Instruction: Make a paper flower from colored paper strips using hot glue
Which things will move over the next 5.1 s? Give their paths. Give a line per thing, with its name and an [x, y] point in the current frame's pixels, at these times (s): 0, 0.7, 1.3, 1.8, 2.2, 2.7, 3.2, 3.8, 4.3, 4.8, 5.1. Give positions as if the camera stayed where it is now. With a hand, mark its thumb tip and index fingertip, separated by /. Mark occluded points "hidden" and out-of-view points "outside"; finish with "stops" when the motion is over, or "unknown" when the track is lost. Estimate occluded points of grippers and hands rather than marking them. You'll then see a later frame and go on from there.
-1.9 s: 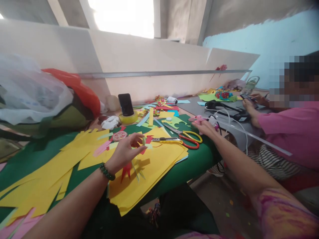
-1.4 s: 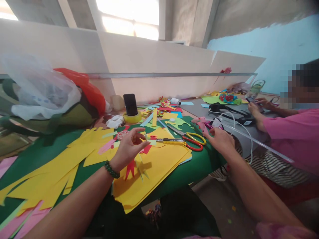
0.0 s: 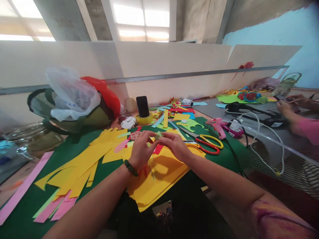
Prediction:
scissors with red and yellow handles: [199, 138] [199, 138] [199, 138] [199, 138] [199, 138] [199, 138] [199, 138] [199, 138] [200, 137] [212, 133] [210, 146]
right hand: [159, 138]/[157, 136] [156, 140]/[159, 140] [157, 137]/[162, 141] [158, 137]/[162, 140] [157, 140]/[161, 141] [158, 141]/[161, 142] [158, 140]/[161, 141] [157, 140]/[161, 141] [204, 137]/[203, 137] [209, 139]/[208, 127] [226, 166]/[197, 134]

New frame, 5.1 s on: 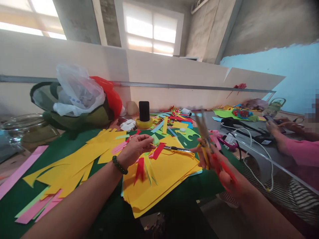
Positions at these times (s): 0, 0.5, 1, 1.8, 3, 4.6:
scissors with red and yellow handles: [210, 154] [187, 167] [184, 167] [184, 167] [204, 152] [207, 155]
right hand: [223, 174]/[196, 142] [186, 188]/[177, 162] [178, 184]/[174, 161] [177, 181]/[174, 162] [203, 153]/[202, 148] [157, 139]/[157, 139]

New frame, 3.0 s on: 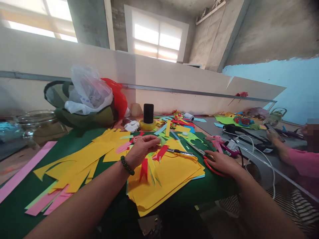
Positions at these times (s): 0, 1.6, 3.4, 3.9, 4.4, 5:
pink hot glue gun: [216, 141] [216, 141] [163, 143] [160, 145] stops
small light green paper piece: [162, 141] [162, 139] [138, 177] stops
left hand: [163, 139]/[158, 141] [160, 137]/[156, 140] [139, 172]/[136, 175] unknown
right hand: [206, 158]/[205, 152] [164, 140]/[163, 141] [160, 152]/[166, 152] [158, 153]/[163, 153] [157, 153]/[165, 155] [158, 153]/[167, 154]

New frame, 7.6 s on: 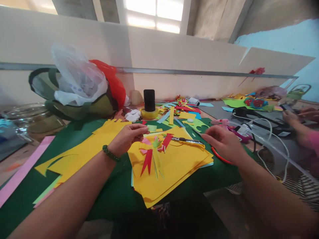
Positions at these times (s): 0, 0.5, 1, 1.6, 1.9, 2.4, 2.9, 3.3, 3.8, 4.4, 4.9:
small light green paper piece: [152, 129] [149, 122] [149, 139] [150, 140] [150, 141] [151, 141] [151, 141] [151, 142] [151, 141] [150, 140] [150, 137]
left hand: [151, 129]/[147, 130] [150, 131]/[148, 131] [140, 146]/[149, 145] [140, 146]/[150, 144] [144, 147]/[151, 145] [143, 144]/[147, 143] [146, 141]/[144, 137] [146, 143]/[144, 138] [146, 144]/[144, 138] [146, 143]/[144, 136] [142, 132]/[138, 133]
right hand: [200, 135]/[205, 138] [147, 121]/[151, 121] [151, 140]/[152, 139] [152, 139]/[152, 139] [152, 140]/[152, 140] [161, 130]/[155, 133] [160, 144]/[153, 146] [159, 147]/[157, 147] [159, 142]/[153, 145] [159, 141]/[152, 145] [152, 138]/[153, 134]

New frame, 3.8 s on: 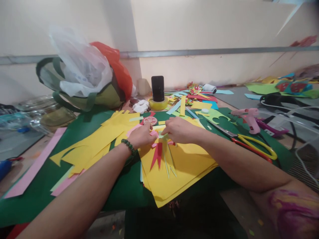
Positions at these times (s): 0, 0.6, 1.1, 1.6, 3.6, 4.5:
small light green paper piece: [160, 133] [159, 133] [158, 129] [158, 123] [112, 89] [148, 116]
multicolored paper flower with ribbon tails: [161, 138] [161, 138] [161, 136] [157, 132] [115, 93] [148, 118]
left hand: [154, 136]/[152, 130] [154, 135]/[152, 128] [150, 124]/[146, 125] [158, 124]/[152, 122] [115, 100]/[114, 94] [145, 123]/[145, 107]
right hand: [169, 135]/[163, 138] [169, 133]/[161, 137] [161, 131]/[162, 126] [162, 126]/[158, 120] [176, 111]/[177, 114] [265, 42]/[259, 35]

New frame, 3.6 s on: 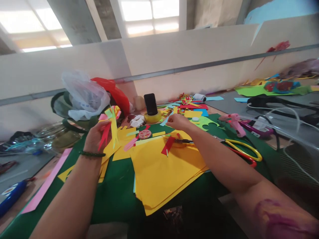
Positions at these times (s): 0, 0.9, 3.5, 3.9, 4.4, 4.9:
small light green paper piece: [109, 114] [139, 132] [92, 110] [142, 128] [147, 130] [142, 128]
multicolored paper flower with ribbon tails: [111, 117] [137, 135] [94, 112] [142, 131] [145, 133] [141, 130]
left hand: [112, 121]/[111, 117] [136, 139]/[137, 124] [97, 119]/[93, 117] [142, 135]/[140, 124] [147, 136]/[143, 126] [144, 135]/[139, 127]
right hand: [168, 124]/[169, 125] [213, 72]/[208, 67] [169, 120]/[168, 120] [157, 123]/[158, 122] [157, 121]/[155, 122] [159, 126]/[158, 124]

